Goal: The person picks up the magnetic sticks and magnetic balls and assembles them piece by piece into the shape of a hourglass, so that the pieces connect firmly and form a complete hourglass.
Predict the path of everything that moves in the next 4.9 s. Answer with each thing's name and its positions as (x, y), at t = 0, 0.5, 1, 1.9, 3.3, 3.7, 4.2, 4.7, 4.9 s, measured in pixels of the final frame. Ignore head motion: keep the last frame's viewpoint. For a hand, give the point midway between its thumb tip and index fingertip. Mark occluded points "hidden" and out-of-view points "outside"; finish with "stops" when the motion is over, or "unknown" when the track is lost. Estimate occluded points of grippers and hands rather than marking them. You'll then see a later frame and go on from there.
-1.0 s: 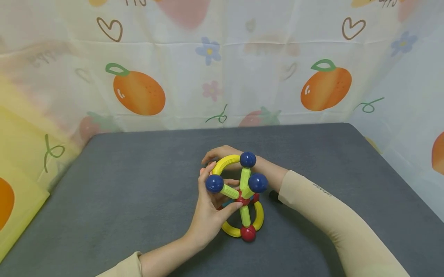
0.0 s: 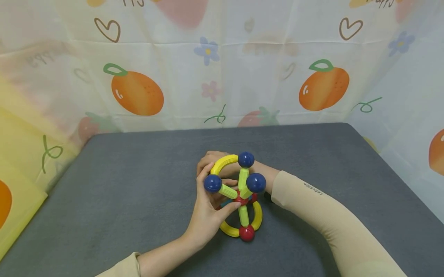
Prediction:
pink curved magnetic stick: hidden (205, 145) (240, 125) (272, 162) (269, 167) stops
left hand: (223, 182) (223, 182) (223, 180) (224, 181) (223, 180) (222, 179) (221, 179) (213, 170) (212, 170)
right hand: (200, 180) (203, 147) (234, 127) (264, 165) (270, 172) (266, 176) (265, 176) (262, 174) (262, 174)

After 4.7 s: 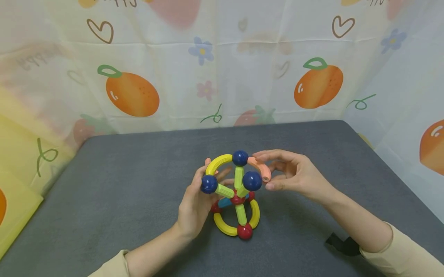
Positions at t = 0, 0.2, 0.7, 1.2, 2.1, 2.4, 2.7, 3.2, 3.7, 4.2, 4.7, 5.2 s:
left hand: (208, 169) (207, 169) (209, 172) (207, 176) (207, 178) (208, 174) stops
right hand: (257, 172) (257, 172) (257, 174) (253, 170) (253, 169) (254, 170) (255, 172) (257, 174) (250, 184) (246, 182) (248, 185) (253, 188)

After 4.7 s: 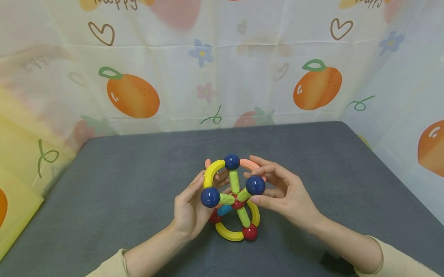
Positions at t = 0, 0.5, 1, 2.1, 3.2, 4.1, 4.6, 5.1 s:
pink curved magnetic stick: (254, 166) (254, 166) (253, 166) (247, 162) stops
pink curved magnetic stick: (207, 164) (207, 164) (207, 164) (207, 164) (207, 164) (228, 152) (238, 146) (279, 160)
left hand: (208, 175) (208, 175) (208, 176) (212, 175) (211, 173) (210, 175) (210, 173) (217, 190)
right hand: (248, 186) (252, 189) (253, 187) (252, 175) (223, 151) (205, 171) (232, 149) (268, 158)

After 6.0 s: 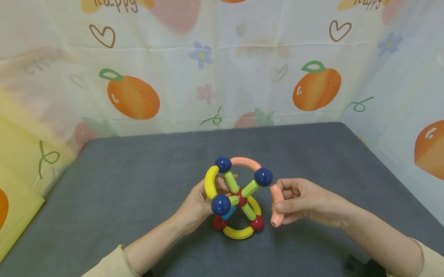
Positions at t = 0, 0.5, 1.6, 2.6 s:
pink curved magnetic stick: (278, 205) (269, 198) (253, 197) hidden
right hand: (271, 203) (261, 195) (247, 196) unknown

